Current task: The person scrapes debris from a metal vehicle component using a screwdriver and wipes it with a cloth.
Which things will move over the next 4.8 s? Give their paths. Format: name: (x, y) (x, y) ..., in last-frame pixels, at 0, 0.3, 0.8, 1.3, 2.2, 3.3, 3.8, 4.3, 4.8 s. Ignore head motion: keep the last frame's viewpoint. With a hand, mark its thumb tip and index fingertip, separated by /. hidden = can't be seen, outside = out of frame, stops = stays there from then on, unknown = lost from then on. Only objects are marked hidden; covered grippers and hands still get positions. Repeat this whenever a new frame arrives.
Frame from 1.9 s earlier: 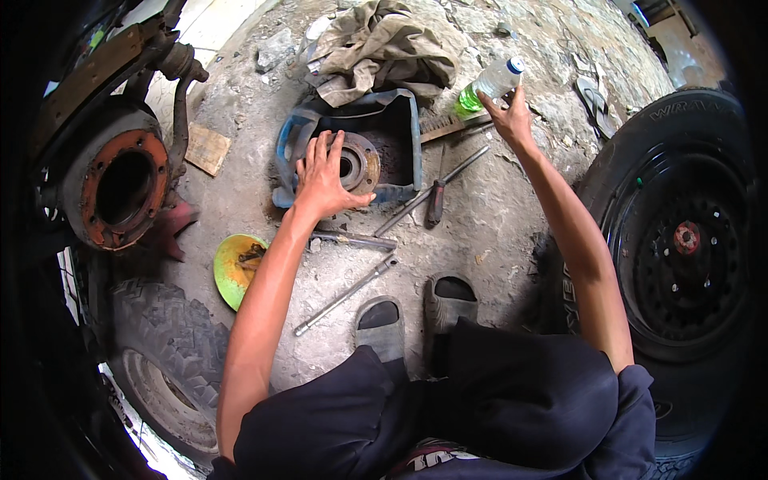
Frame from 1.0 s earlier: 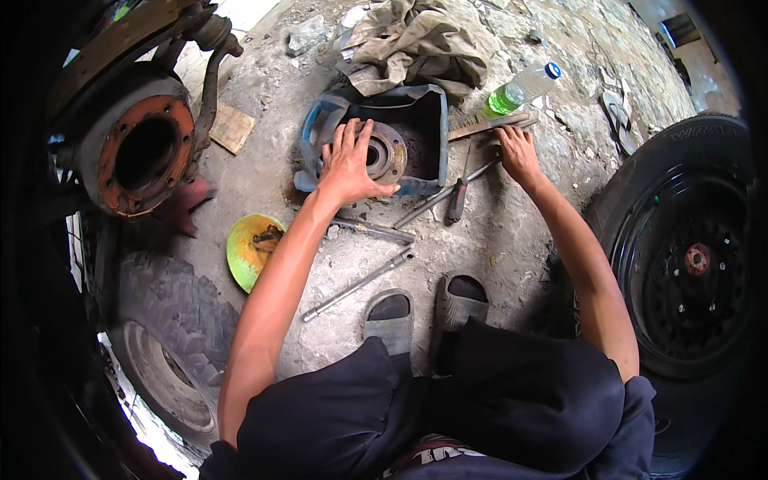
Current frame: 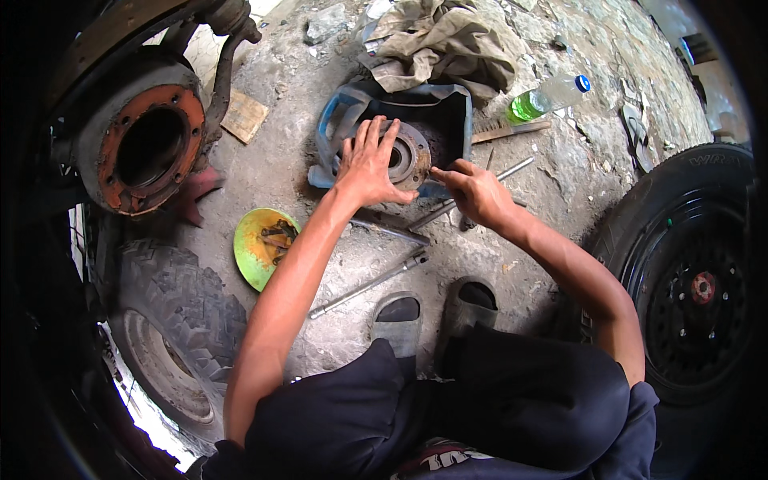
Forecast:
thin dark metal scraping tool: (473, 190) (472, 172) (469, 190) (465, 198) (470, 183) (466, 188) (465, 181) (471, 192) (467, 200)

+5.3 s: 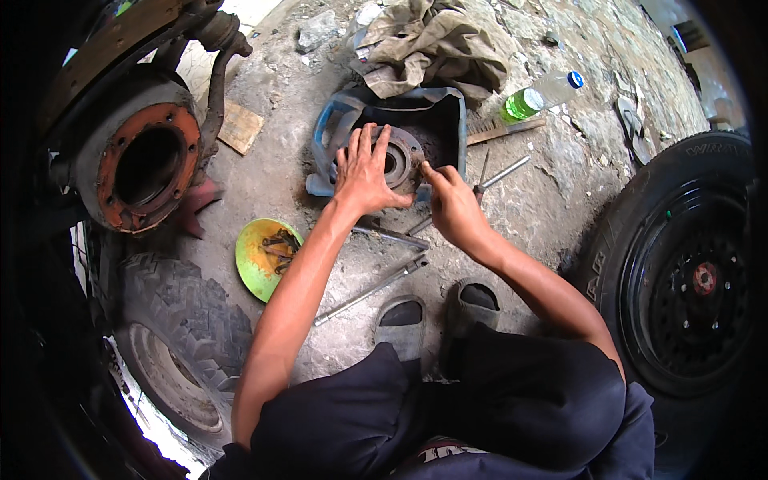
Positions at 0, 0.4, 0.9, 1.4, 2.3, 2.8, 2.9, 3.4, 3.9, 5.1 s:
thin dark metal scraping tool: (449, 197) (446, 192) (446, 200) (450, 183) (446, 186) (437, 183) (438, 182) (437, 204) (450, 201) (458, 200)
right hand: (438, 189)/(426, 160) (437, 190)/(423, 163) (442, 198)/(427, 168) (444, 182)/(430, 154) (439, 182)/(426, 157) (435, 186)/(425, 156) (436, 187)/(425, 156) (435, 209)/(427, 176) (442, 204)/(432, 169) (446, 209)/(427, 182)

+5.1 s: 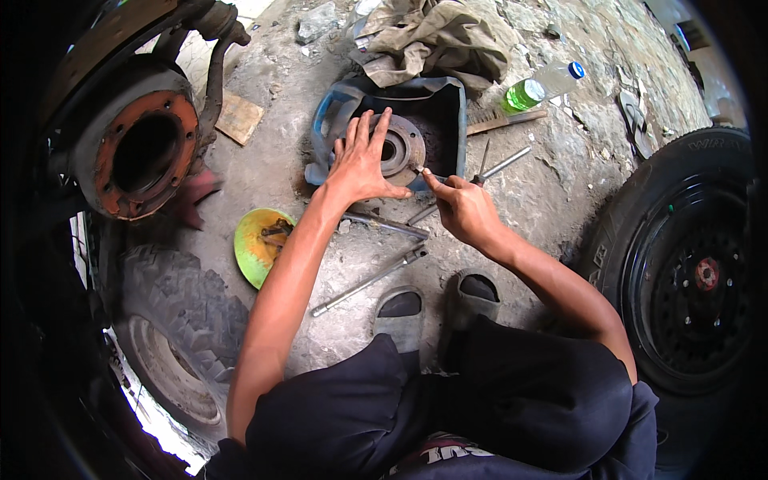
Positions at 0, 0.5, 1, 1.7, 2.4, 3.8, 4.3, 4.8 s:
clear plastic bottle with blue cap and green liquid: (542, 86) (542, 86) (542, 86) (542, 86) (542, 86) (542, 86) (542, 86) (533, 73)
thin dark metal scraping tool: (456, 190) (441, 187) (434, 188) (432, 183) (438, 187) (462, 177) (550, 185) (550, 185)
left hand: (401, 191)/(386, 109) (412, 182)/(368, 111) (403, 188)/(367, 111) (406, 186)/(367, 110) (403, 188)/(370, 111) (403, 189)/(377, 110) stops
right hand: (443, 199)/(424, 172) (433, 176)/(429, 147) (432, 181)/(427, 153) (428, 184)/(424, 155) (434, 183)/(427, 153) (444, 165)/(435, 142) (529, 119)/(572, 115) (508, 79)/(530, 46)

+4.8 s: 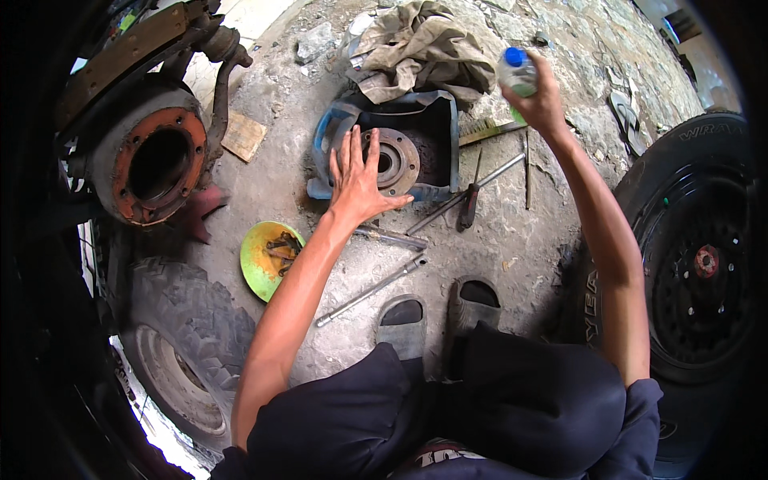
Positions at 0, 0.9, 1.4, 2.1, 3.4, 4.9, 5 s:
clear plastic bottle with blue cap and green liquid: (520, 82) (485, 114) (478, 101) (497, 88) (523, 92) stops
wooden-handled wire brush: (491, 131) (491, 131) (491, 131) (491, 131) (496, 130) (405, 125) (405, 129)
left hand: (405, 200)/(373, 128) (408, 201)/(396, 139) (407, 201)/(392, 139) (412, 195)/(398, 132) (408, 201)/(373, 126) (405, 199)/(369, 123) (403, 200)/(367, 125)
right hand: (497, 89)/(516, 55) (435, 135)/(425, 124) (425, 132)/(421, 125) (477, 95)/(493, 65) (505, 132)/(518, 117) (426, 172)/(422, 129) (426, 178)/(423, 134)

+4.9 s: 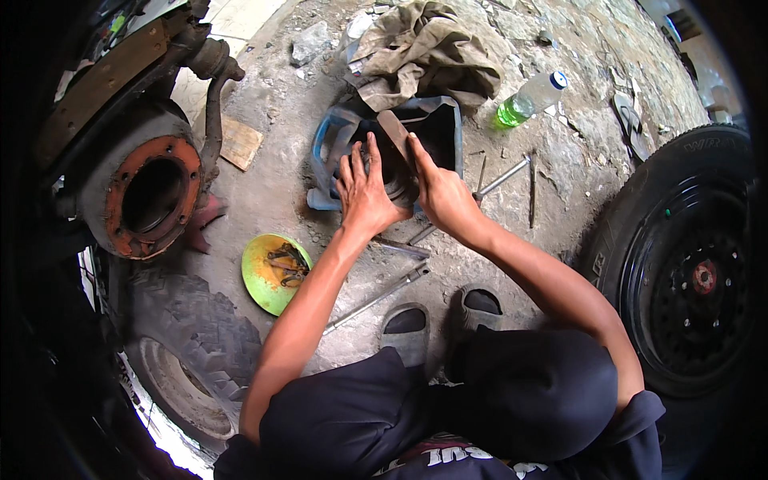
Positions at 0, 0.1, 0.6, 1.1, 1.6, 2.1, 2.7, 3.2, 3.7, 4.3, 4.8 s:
wooden-handled wire brush: (407, 151) (408, 156) (416, 171) (429, 191) (423, 193) (418, 169) (413, 141) (412, 161) (424, 181) (426, 181) (417, 172)
left hand: (403, 210)/(366, 134) (402, 211)/(363, 136) (400, 211)/(363, 135) (396, 214)/(364, 137) (401, 214)/(366, 140) (404, 214)/(370, 141) (403, 207)/(367, 134) (399, 210)/(365, 135) (395, 211)/(369, 130) (391, 219)/(372, 137) (389, 216)/(368, 136)
right hand: (424, 184)/(420, 140) (425, 190)/(421, 145) (435, 198)/(430, 154) (445, 214)/(436, 171) (438, 215)/(438, 172) (431, 193)/(432, 152) (424, 167)/(427, 128) (430, 186)/(429, 145) (436, 204)/(438, 165) (436, 202)/(435, 164) (434, 192)/(431, 157)

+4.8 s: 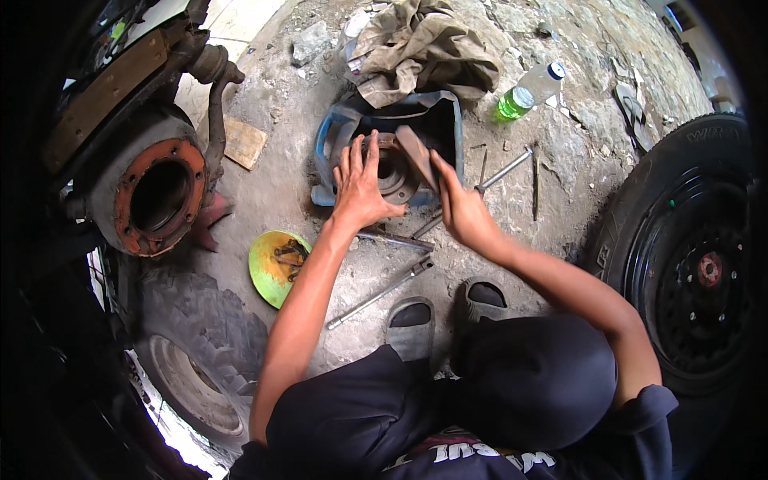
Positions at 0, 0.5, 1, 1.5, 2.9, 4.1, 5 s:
wooden-handled wire brush: (425, 164) (513, 141) (505, 144) (496, 146) stops
crumpled beige cloth: (424, 52) (424, 52) (424, 52) (428, 60) (452, 88) (436, 119) (441, 97)
left hand: (398, 209)/(376, 129) (406, 207)/(375, 129) (405, 208)/(369, 131) (407, 208)/(368, 132) (411, 210)/(367, 129) (394, 203)/(345, 136) (418, 193)/(351, 131)
right hand: (441, 185)/(438, 150) (510, 161)/(524, 142) (445, 117)/(442, 91) (394, 91)/(392, 83) (522, 97)/(504, 89) (445, 154)/(434, 149) (471, 126)/(472, 95)

